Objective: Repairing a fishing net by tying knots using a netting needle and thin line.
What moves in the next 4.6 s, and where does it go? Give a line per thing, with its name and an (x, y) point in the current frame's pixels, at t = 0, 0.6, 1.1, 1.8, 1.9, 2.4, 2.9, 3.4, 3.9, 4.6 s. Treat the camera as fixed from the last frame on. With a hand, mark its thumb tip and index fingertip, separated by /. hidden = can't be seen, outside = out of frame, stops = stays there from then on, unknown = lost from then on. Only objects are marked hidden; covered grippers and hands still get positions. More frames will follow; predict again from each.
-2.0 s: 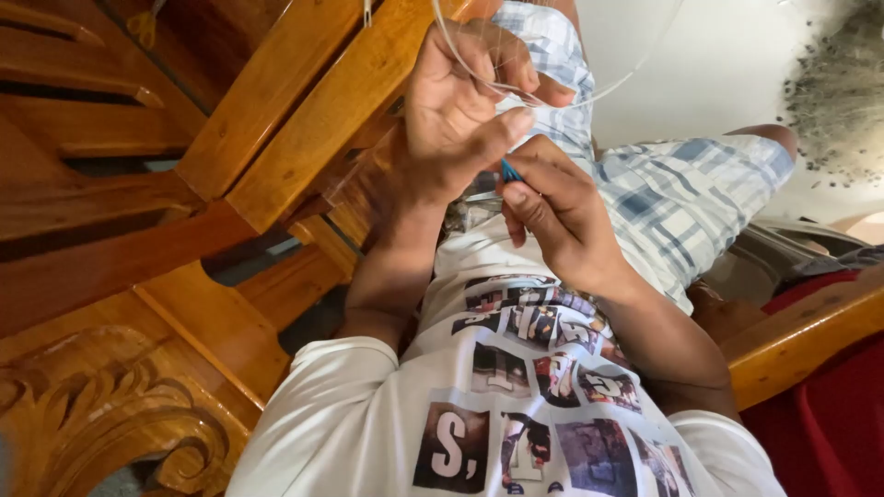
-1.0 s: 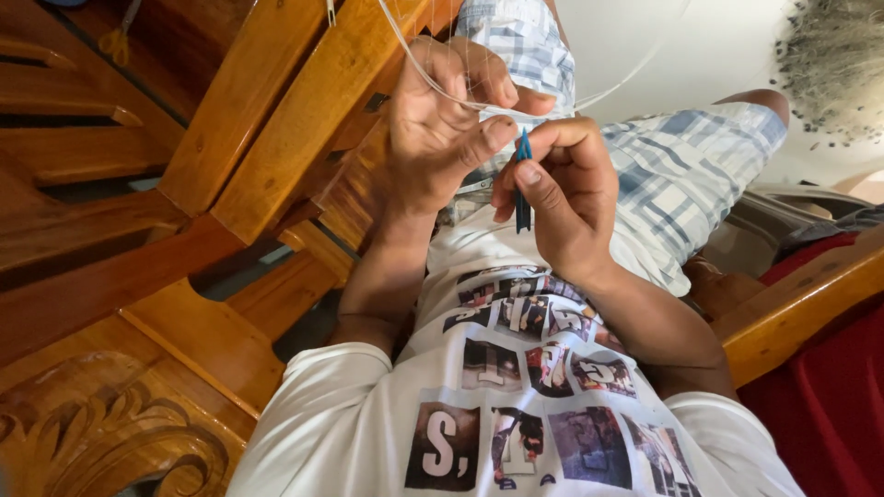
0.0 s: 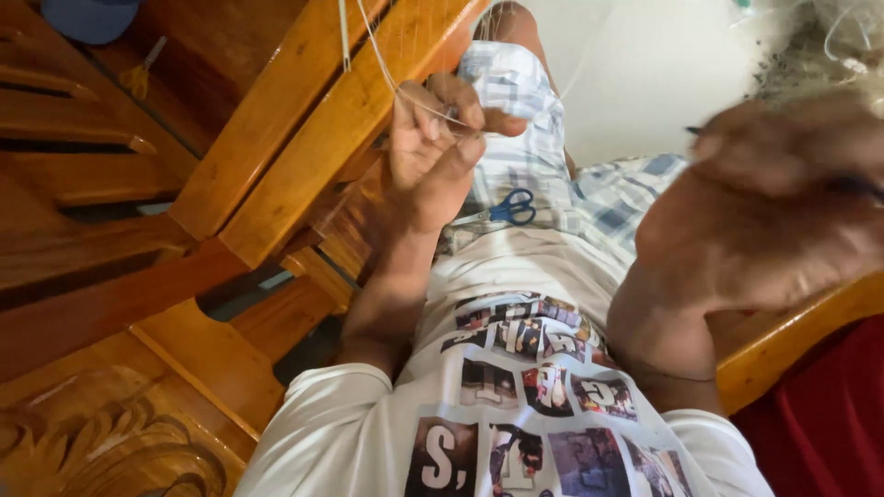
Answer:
blue netting needle: (787, 163) (542, 71) (540, 89) (591, 101) (584, 109) (524, 113) (543, 125) (521, 129) (497, 134) (583, 63)
clear fishing net with white edge line: (428, 110) (401, 101) (377, 79) (350, 78) (345, 72) (360, 66) (369, 73) (366, 84) (390, 81) (409, 78)
left hand: (482, 146)/(439, 126) (438, 138)/(406, 117) (419, 104)/(434, 85) (369, 88)/(386, 86) (370, 91)/(379, 83) (400, 94)/(388, 66) (415, 108)/(395, 83) (459, 127)/(391, 101) (416, 127)/(421, 118) (467, 133)/(451, 87)
right hand: (819, 143)/(777, 176) (518, 70)/(524, 51) (549, 105)/(539, 105) (548, 83)/(553, 65) (541, 94)/(539, 76) (485, 80)/(476, 70) (493, 96)/(489, 79) (475, 172)/(455, 158) (465, 150)/(484, 117) (585, 66)/(583, 52)

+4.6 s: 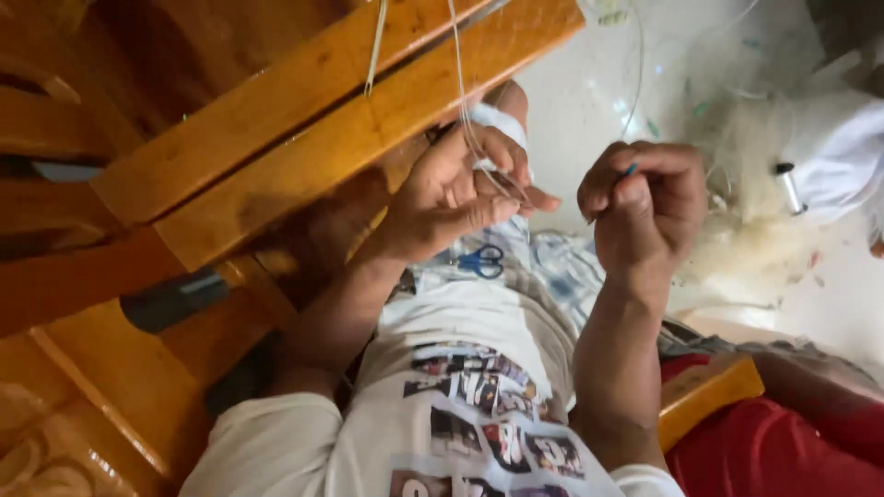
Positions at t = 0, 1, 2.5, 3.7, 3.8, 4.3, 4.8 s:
blue netting needle: (624, 177) (583, 233) (570, 260) (584, 284) (597, 292) (580, 249) (560, 196)
clear fishing net with white edge line: (472, 146) (421, 155) (423, 150) (442, 113) (438, 116) (460, 150) (485, 132)
left hand: (516, 210)/(508, 164) (465, 204)/(448, 175) (461, 186)/(442, 154) (498, 159)/(450, 149) (497, 163)/(450, 159) (529, 183)/(484, 184) (538, 174)/(497, 180)
right hand: (628, 181)/(624, 167) (544, 209)/(578, 175) (529, 230)/(531, 216) (535, 287)/(533, 264) (544, 284)/(541, 273) (595, 243)/(568, 201) (564, 196)/(575, 194)

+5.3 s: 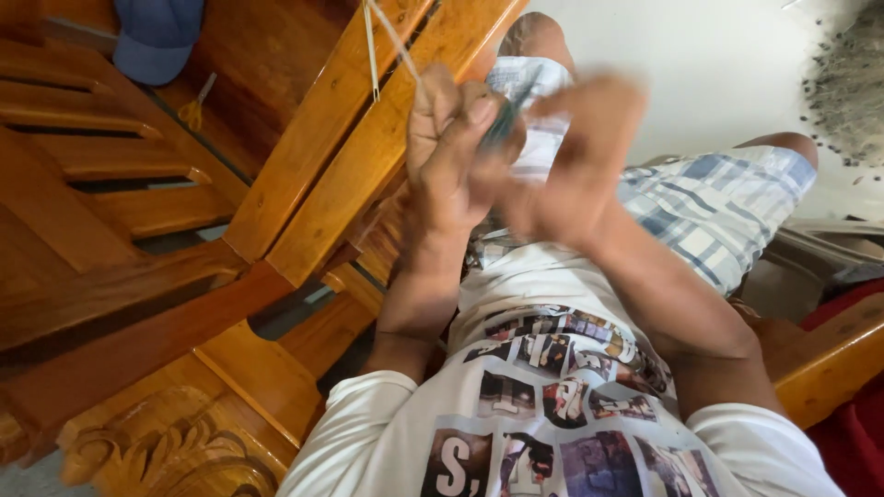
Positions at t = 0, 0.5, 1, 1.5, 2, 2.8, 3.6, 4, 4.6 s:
blue netting needle: (507, 116) (575, 172) (611, 82) (640, 108) (650, 103) (715, 141) (548, 128) (579, 114) (662, 265)
clear fishing net with white edge line: (417, 80) (376, 100) (372, 88) (449, 45) (440, 85) (420, 100) (397, 100) (365, 86) (364, 87)
left hand: (486, 115)/(451, 129) (429, 117)/(393, 97) (414, 107)/(388, 93) (479, 69)/(481, 76) (522, 121)/(472, 124) (495, 124)/(461, 131) (473, 129)/(436, 136) (442, 102)/(413, 118) (445, 98)/(414, 116)
right hand: (490, 147)/(528, 120) (532, 196)/(539, 160) (562, 69)/(574, 71) (599, 102)/(605, 96) (615, 95)/(623, 91) (725, 145)/(726, 109) (505, 73)/(511, 67) (511, 128)/(529, 100) (623, 255)/(585, 240)

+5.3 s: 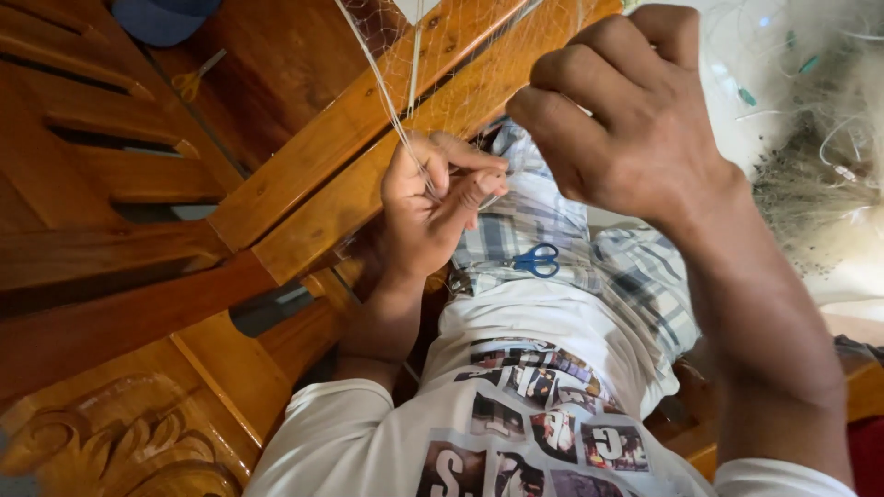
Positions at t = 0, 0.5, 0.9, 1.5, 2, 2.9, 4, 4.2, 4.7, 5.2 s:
blue netting needle: (567, 243) (506, 189) (547, 205) (595, 224) (547, 227) (574, 218) (507, 243) (488, 273) (523, 299) (555, 268)
clear fishing net with white edge line: (409, 146) (412, 136) (404, 126) (429, 141) (470, 143) (448, 125) (353, 116) (365, 143) (378, 143) (384, 135)
left hand: (488, 184)/(442, 185) (495, 175)/(452, 177) (474, 163)/(436, 158) (499, 197)/(452, 181) (493, 210)/(486, 189) (525, 156)/(483, 164) (410, 129)/(387, 141) (426, 152)/(395, 172) (436, 180)/(407, 179) (446, 157)/(412, 153)
right hand: (520, 90)/(518, 97) (465, 231)/(481, 182) (630, 262)/(622, 250) (615, 242)/(563, 208) (548, 232)/(549, 215) (547, 243)/(598, 200) (496, 220)/(484, 202) (478, 246)/(463, 240) (504, 284)/(480, 263) (533, 258)/(516, 234)

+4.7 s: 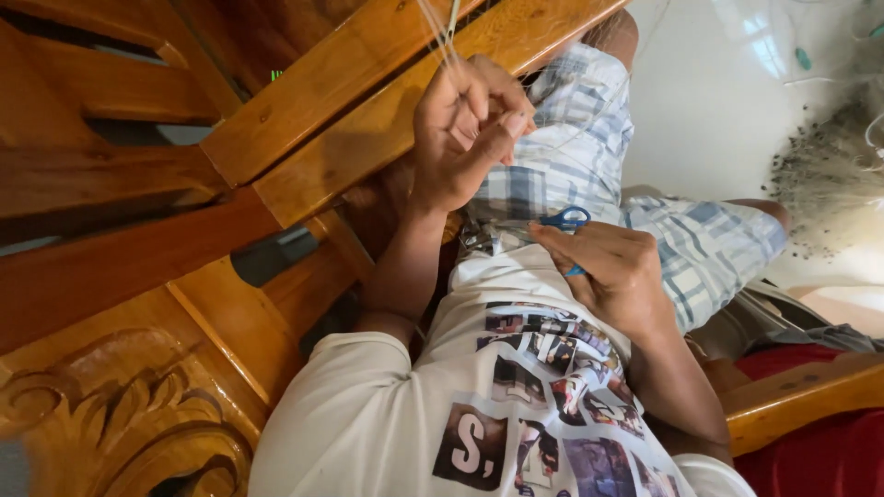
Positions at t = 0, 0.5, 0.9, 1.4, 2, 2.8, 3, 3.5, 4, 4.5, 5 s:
blue netting needle: (575, 271) (612, 241) (601, 281) (586, 339) (595, 160) (675, 173) (697, 176) (751, 184) hidden hidden hidden
clear fishing net with white edge line: (456, 69) (465, 60) (514, 12) (503, 44) (512, 95) (529, 46) (532, 22) (481, 73) (491, 110) (484, 84) (493, 65)
left hand: (518, 125)/(482, 120) (538, 100)/(491, 87) (560, 66)/(523, 53) (569, 179)/(520, 96) (558, 145)/(527, 137) (570, 105)/(536, 82) (575, 99)/(540, 68) (564, 157)/(505, 110) (558, 210)/(513, 163) (554, 180)/(501, 134) (583, 193)/(528, 103)
right hand: (553, 251)/(534, 226) (587, 227)/(578, 199) (561, 268)/(553, 232) (511, 354)/(510, 264) (601, 159)/(617, 155) (608, 221)/(683, 187) (528, 280)/(503, 248) (741, 174)/(734, 161) (630, 163)/(638, 186) (504, 380)/(500, 398) (536, 283)/(516, 244)

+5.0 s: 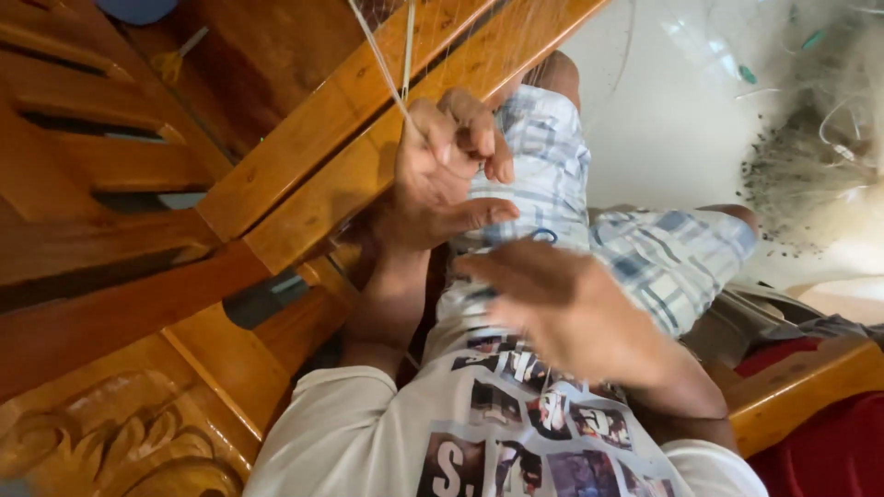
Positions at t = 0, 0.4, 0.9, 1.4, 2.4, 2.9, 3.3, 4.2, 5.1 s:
blue netting needle: hidden (556, 135) (545, 227) (552, 309) (534, 368) (558, 217) (551, 227) hidden (603, 222)
clear fishing net with white edge line: (412, 124) (429, 103) (442, 119) (519, 153) (495, 125) (452, 89) (414, 114) (417, 178) (428, 97)
left hand: (510, 219)/(446, 151) (514, 203)/(453, 134) (506, 180)/(464, 150) (554, 202)/(566, 151) (550, 159)/(533, 138) (507, 106)/(490, 89) (465, 138)/(446, 120) (466, 249)/(445, 221) (489, 110)/(474, 85)
right hand: (479, 304)/(463, 272) (542, 126)/(554, 128) (545, 230)/(539, 218) (539, 316)/(532, 298) (498, 328)/(508, 368) (555, 199)/(543, 179) (557, 215)/(535, 195) (475, 311)/(439, 287) (576, 216)/(564, 190)

